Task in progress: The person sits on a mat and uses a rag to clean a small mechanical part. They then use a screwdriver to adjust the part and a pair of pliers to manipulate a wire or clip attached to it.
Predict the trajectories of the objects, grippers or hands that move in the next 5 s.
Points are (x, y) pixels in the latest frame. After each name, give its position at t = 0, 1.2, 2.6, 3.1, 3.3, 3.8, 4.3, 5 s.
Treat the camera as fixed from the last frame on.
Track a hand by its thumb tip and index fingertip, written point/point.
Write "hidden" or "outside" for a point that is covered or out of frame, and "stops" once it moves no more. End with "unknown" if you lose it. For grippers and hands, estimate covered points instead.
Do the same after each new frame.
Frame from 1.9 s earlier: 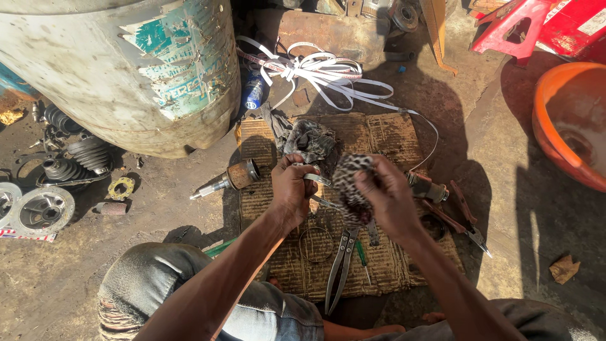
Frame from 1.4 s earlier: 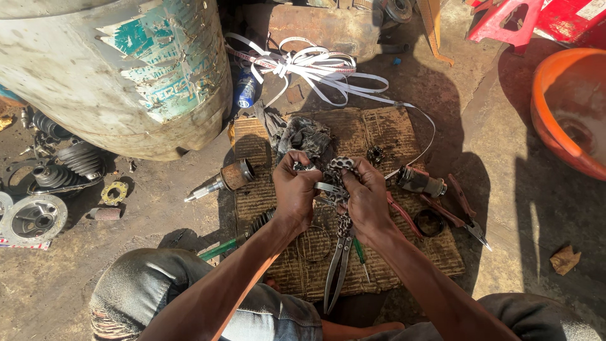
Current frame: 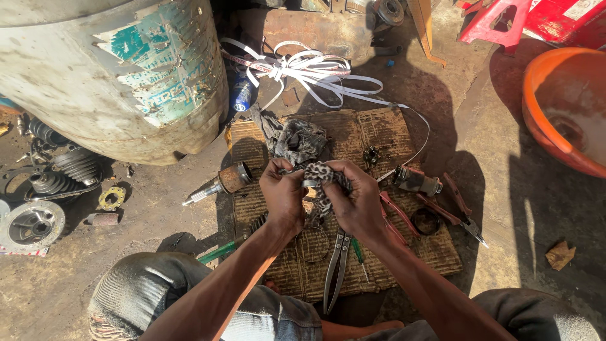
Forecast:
leopard-print rag: (322, 185) (333, 179) (333, 171) (328, 171) (333, 174) (335, 171) (333, 173) (351, 168)
metal band clamp ring: (312, 186) (322, 191) (323, 183) (311, 182) (309, 183) (314, 189) (320, 199) (330, 198)
left hand: (301, 173)/(290, 169) (311, 174)/(306, 171) (312, 147)/(299, 151) (305, 151)/(295, 153) (311, 150)/(296, 150) (297, 146)/(299, 156) (305, 159)/(310, 161) (319, 183)/(309, 155)
right hand: (327, 183)/(322, 171) (339, 172)/(326, 170) (345, 175)/(338, 172) (321, 187)/(323, 165) (330, 193)/(327, 174) (333, 185)/(331, 163) (333, 189)/(328, 171) (364, 172)/(349, 146)

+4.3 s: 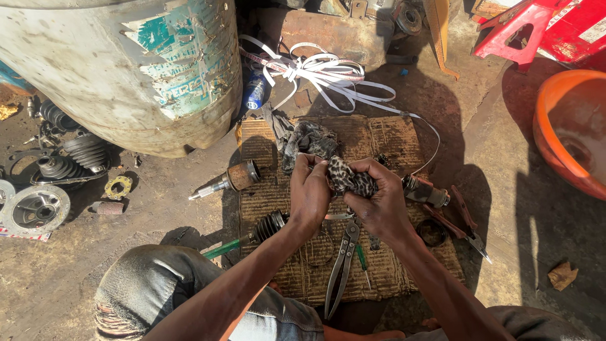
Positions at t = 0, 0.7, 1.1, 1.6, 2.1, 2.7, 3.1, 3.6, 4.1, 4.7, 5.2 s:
leopard-print rag: (348, 179) (368, 175) (362, 174) (384, 178) (366, 212) (353, 210) (348, 222) (360, 221) (386, 216) (345, 221) (362, 214)
metal band clamp ring: (333, 204) (344, 203) (350, 202) (332, 175) (337, 180) (351, 191) (350, 188) (352, 196) (350, 194) stops
left hand: (320, 162)/(325, 165) (334, 188)/(325, 159) (342, 196)/(337, 164) (317, 171)/(318, 157) (322, 174)/(323, 164) (341, 191)/(342, 171) (336, 189)/(329, 170) (339, 203)/(340, 180) (331, 187)/(324, 173) (333, 195)/(324, 178) (327, 189)/(316, 172)
right hand: (348, 194)/(345, 177) (381, 180)/(368, 153) (359, 188)/(355, 167) (391, 179)/(389, 162) (379, 220)/(361, 188) (364, 193)/(369, 162) (364, 189)/(375, 154) (361, 192)/(369, 151) (377, 187)/(384, 154) (354, 187)/(360, 167) (381, 177)/(388, 154)

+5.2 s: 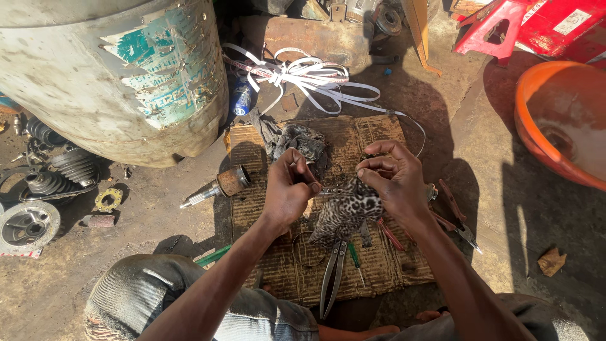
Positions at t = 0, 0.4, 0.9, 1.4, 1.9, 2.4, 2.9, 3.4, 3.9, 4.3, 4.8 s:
leopard-print rag: (347, 210) (336, 223) (352, 213) (362, 230) (355, 219) (378, 240) (349, 205) (353, 200) (351, 220) (378, 185) (352, 210)
metal band clamp ring: (329, 192) (328, 193) (317, 191) (320, 190) (349, 184) (324, 172) (338, 189) (335, 195) (353, 204) (334, 193) (354, 203)
left hand: (312, 187)/(300, 172) (317, 194)/(310, 182) (299, 181)/(292, 167) (296, 171)/(298, 169) (349, 200)/(348, 190) (326, 179)/(335, 187) (340, 203)/(340, 213) (351, 192)/(346, 212) (348, 208)/(331, 232) (328, 183)/(303, 209) (348, 200)/(344, 215)
right hand: (363, 173)/(368, 150) (336, 190)/(335, 174) (359, 174)/(363, 160) (338, 196)/(332, 190) (355, 166)/(339, 173) (354, 221)/(352, 220) (337, 170)/(341, 166) (341, 172)/(341, 154) (360, 173)/(349, 161) (391, 143)/(380, 151) (342, 167)/(339, 159)

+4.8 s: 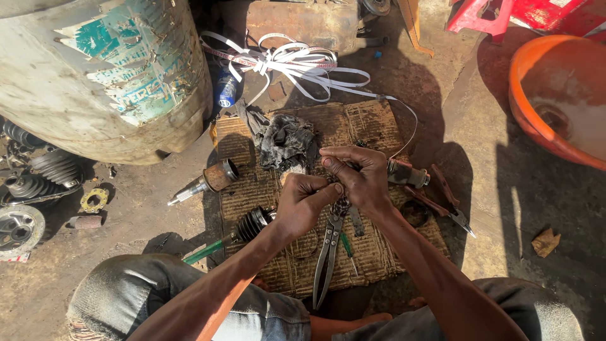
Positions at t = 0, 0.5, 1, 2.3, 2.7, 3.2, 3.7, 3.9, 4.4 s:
leopard-print rag: (340, 202) (351, 195) (333, 173) (333, 176) (361, 158) (327, 182) (339, 189) (367, 190) (378, 268)
metal band clamp ring: (342, 194) (344, 192) (314, 190) (315, 186) (318, 184) (327, 193) (318, 200) (305, 172) (301, 167)
left hand: (336, 192)/(331, 207) (329, 189)/(305, 211) (307, 171)/(287, 191) (311, 175)/(299, 192) (304, 172)/(295, 189) (314, 191)/(319, 196) (304, 182)/(303, 185) (287, 165)/(290, 173) (309, 174)/(311, 164)
right hand: (328, 158)/(325, 149) (350, 158)/(351, 137) (346, 179)/(336, 138) (345, 174)/(334, 148) (378, 145)/(375, 109) (334, 176)/(312, 164) (345, 189)/(327, 170) (358, 174)/(351, 168) (357, 252)/(366, 249)

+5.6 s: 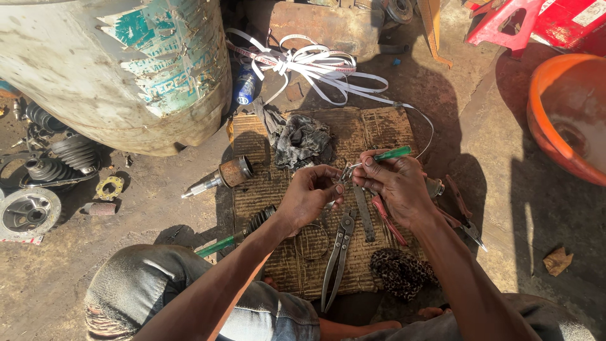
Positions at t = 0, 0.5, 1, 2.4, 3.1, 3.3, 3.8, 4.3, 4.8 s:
right hand: (367, 162)/(360, 160) (361, 165)/(361, 155) (359, 166)/(361, 156) (359, 163)/(363, 156) (355, 165)/(360, 158) stops

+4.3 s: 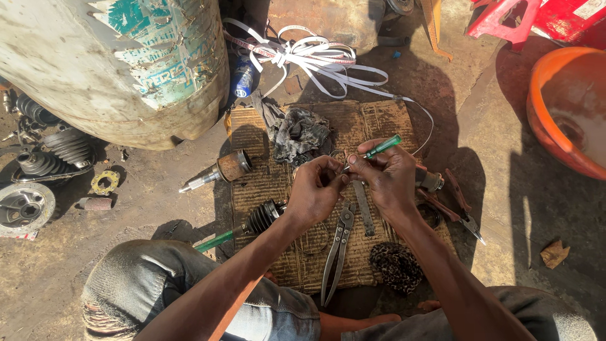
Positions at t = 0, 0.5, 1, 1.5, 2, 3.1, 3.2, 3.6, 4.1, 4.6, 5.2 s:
leopard-print rag: (396, 266) (396, 266) (396, 266) (396, 266) (396, 266) (396, 266) (396, 266) (396, 266) (396, 266) (395, 277) (340, 170)
metal band clamp ring: (342, 170) (341, 170) (344, 168) (344, 168) (344, 167) (343, 167) (343, 167) (340, 169) (334, 165) (324, 162) hidden
small green-handled screwdriver: (376, 152) (377, 151) (379, 151) (379, 152) (383, 148) (380, 149) (380, 149) (373, 153) (382, 154) (330, 250) (330, 250)
left hand: (348, 177)/(345, 177) (344, 175)/(343, 177) (345, 177)/(345, 177) (345, 180)/(344, 180) (347, 179)/(345, 177) (344, 178)/(343, 176) (345, 178)/(343, 177) (343, 177)/(343, 176) (338, 176)/(336, 175) (325, 177)/(324, 163) (337, 193)/(348, 193)
right hand: (354, 159)/(360, 150) (356, 156)/(361, 148) (357, 157)/(362, 150) (355, 160)/(360, 152) (360, 152)/(365, 145) (358, 153)/(362, 147) (358, 152)/(362, 146) (351, 161)/(354, 154) (366, 164)/(367, 158) (392, 276)/(400, 264) (338, 173)/(348, 168)

